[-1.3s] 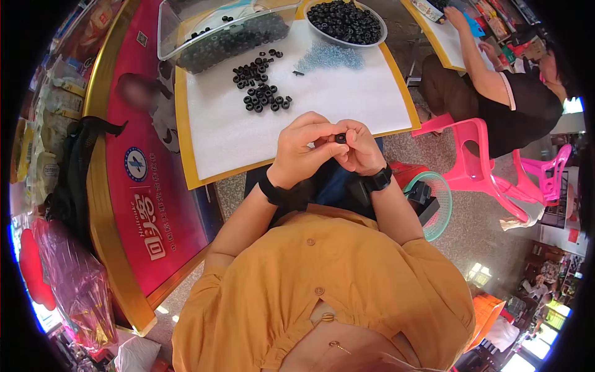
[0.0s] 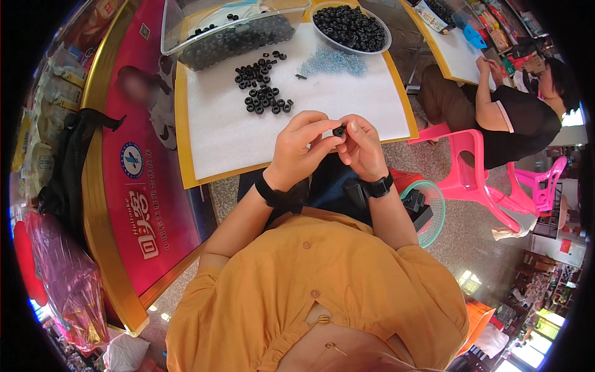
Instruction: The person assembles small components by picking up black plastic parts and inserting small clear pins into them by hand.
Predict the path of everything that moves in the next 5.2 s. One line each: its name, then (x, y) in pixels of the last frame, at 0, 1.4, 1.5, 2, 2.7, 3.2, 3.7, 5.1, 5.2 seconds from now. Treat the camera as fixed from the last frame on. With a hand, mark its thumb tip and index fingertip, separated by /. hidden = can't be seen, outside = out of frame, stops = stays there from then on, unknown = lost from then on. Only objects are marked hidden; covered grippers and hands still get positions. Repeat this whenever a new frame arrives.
black plastic ring part: (339, 131) (335, 139) (335, 139) (336, 136) (336, 144) (336, 146) (334, 127) hidden hidden
left hand: (337, 140)/(337, 122) (338, 147)/(335, 131) (338, 147)/(335, 131) (337, 145)/(334, 128) (330, 134)/(335, 136) (331, 134)/(336, 140) (327, 127)/(334, 126) (323, 127)/(326, 124) (323, 126)/(325, 124)
right hand: (353, 122)/(338, 125) (343, 126)/(333, 139) (343, 126)/(333, 139) (345, 125)/(333, 139) (346, 131)/(331, 143) (346, 134)/(331, 145) (342, 118)/(335, 126) (263, 61)/(265, 58) (264, 61)/(267, 59)

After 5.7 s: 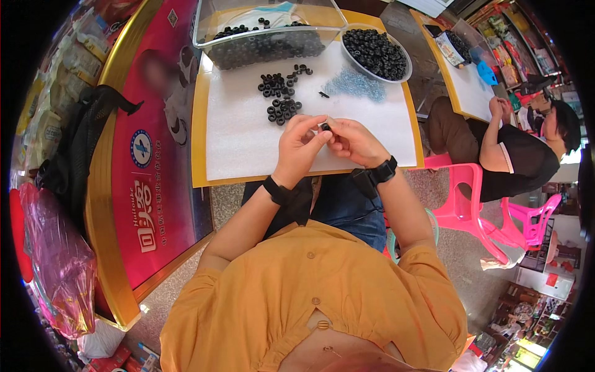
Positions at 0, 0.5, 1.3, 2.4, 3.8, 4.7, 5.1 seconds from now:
small black plastic insert: hidden hidden hidden hidden hidden (338, 111) (341, 135)
left hand: (325, 131)/(324, 118) (331, 141)/(331, 124) (328, 137)/(327, 123) (329, 137)/(328, 122) (330, 140)/(327, 126) stops
right hand: (332, 116)/(328, 131) (340, 124)/(335, 138) (338, 114)/(338, 113) (336, 127)/(335, 123) (318, 92)/(318, 90) (337, 116)/(340, 113) (342, 141)/(341, 131)

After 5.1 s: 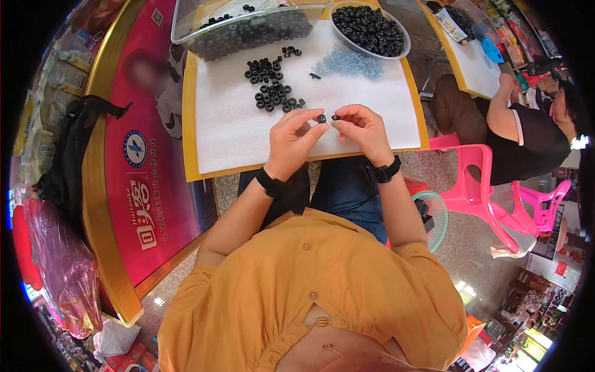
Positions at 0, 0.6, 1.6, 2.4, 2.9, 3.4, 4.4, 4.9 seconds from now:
black plastic ring part: (321, 118) (323, 120) (324, 121) (327, 125) (330, 124) (331, 127) (327, 130) (351, 81)
left hand: (324, 128)/(320, 112) (325, 129)/(322, 114) (327, 130)/(324, 115) (329, 132)/(328, 116) (331, 132)/(329, 118) (332, 135)/(332, 122) (328, 138)/(328, 125) (328, 131)/(327, 117)
right hand: (337, 123)/(336, 113) (339, 123)/(339, 115) (343, 124)/(341, 114) (337, 128)/(332, 120) (340, 127)/(336, 120) (343, 125)/(337, 121) (331, 122)/(327, 131) (355, 79)/(351, 86)

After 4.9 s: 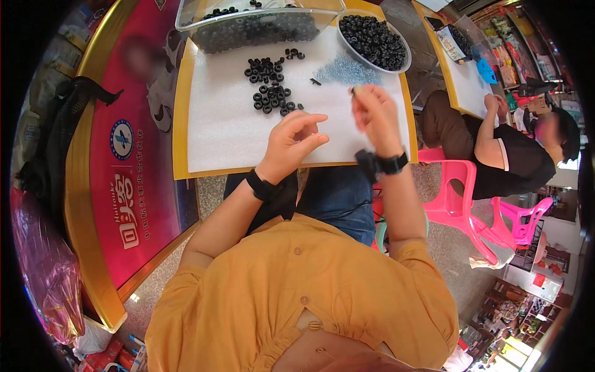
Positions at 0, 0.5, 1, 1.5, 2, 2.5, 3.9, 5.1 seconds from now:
black plastic ring part: hidden hidden (283, 64) (322, 124) (321, 121) (316, 116) stops
left hand: (326, 138)/(326, 124) (328, 136)/(331, 128) (327, 133)/(330, 127) (323, 129)/(323, 114) (323, 130)/(321, 117) (319, 126)/(318, 113) stops
right hand: (358, 89)/(353, 95) (323, 59)/(324, 49) (287, 67)/(282, 62) (325, 114)/(323, 125) (346, 98)/(338, 90) (331, 115)/(324, 105) (338, 116)/(322, 103) (342, 106)/(339, 99)

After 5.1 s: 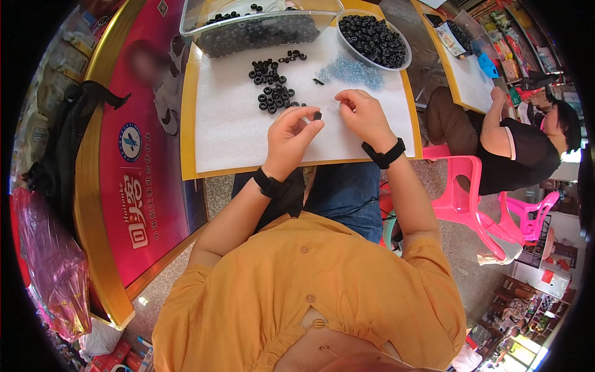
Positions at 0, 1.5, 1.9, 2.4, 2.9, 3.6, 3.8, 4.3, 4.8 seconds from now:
black plastic ring part: (317, 115) (326, 127) (334, 139) (332, 133) (327, 123) (329, 129) (329, 129) (331, 132) (333, 136)
small black plastic insert: hidden hidden hidden (313, 95) (334, 120) (334, 128) (334, 128) hidden hidden
left hand: (320, 125)/(318, 112) (329, 133)/(327, 121) (330, 147)/(335, 136) (331, 141)/(332, 129) (326, 132)/(324, 119) (330, 136)/(330, 122) (329, 136)/(331, 124) (329, 140)/(331, 125) (331, 143)/(335, 128)
right hand: (344, 105)/(341, 98) (330, 122)/(330, 118) (320, 110)/(316, 106) (318, 99)/(315, 96) (337, 125)/(334, 116) (340, 133)/(338, 124) (339, 134)/(336, 125) (339, 129)/(334, 126) (340, 130)/(331, 139)

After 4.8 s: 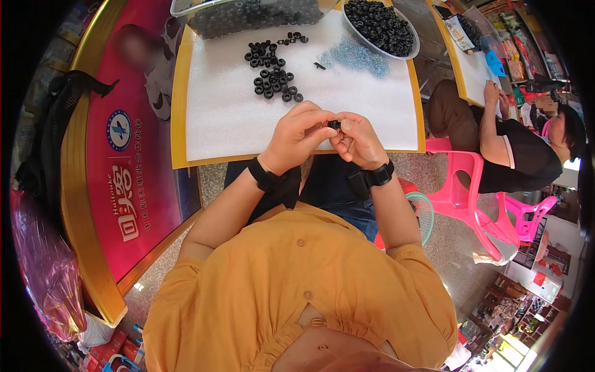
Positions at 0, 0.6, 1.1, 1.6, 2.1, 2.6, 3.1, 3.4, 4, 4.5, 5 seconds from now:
black plastic ring part: (334, 125) (332, 124) (332, 122) (327, 122) (331, 122) (334, 129) (330, 126) (327, 114) (326, 120) (324, 124) hidden
left hand: (331, 131)/(336, 116) (331, 130)/(335, 116) (329, 130)/(335, 116) (329, 130)/(334, 116) (328, 130)/(334, 115) (333, 136)/(340, 119) (329, 134)/(337, 118) (328, 123)/(327, 109) (331, 129)/(327, 112) (331, 133)/(327, 113) (334, 127)/(332, 102)
right hand: (341, 119)/(331, 128) (337, 116)/(330, 125) (343, 109)/(327, 125) (336, 113)/(325, 123) (345, 114)/(321, 121) (343, 125)/(325, 128) (338, 122)/(324, 126) (340, 107)/(325, 113) (337, 106)/(325, 124) (332, 112)/(322, 124) (389, 22)/(391, 23)

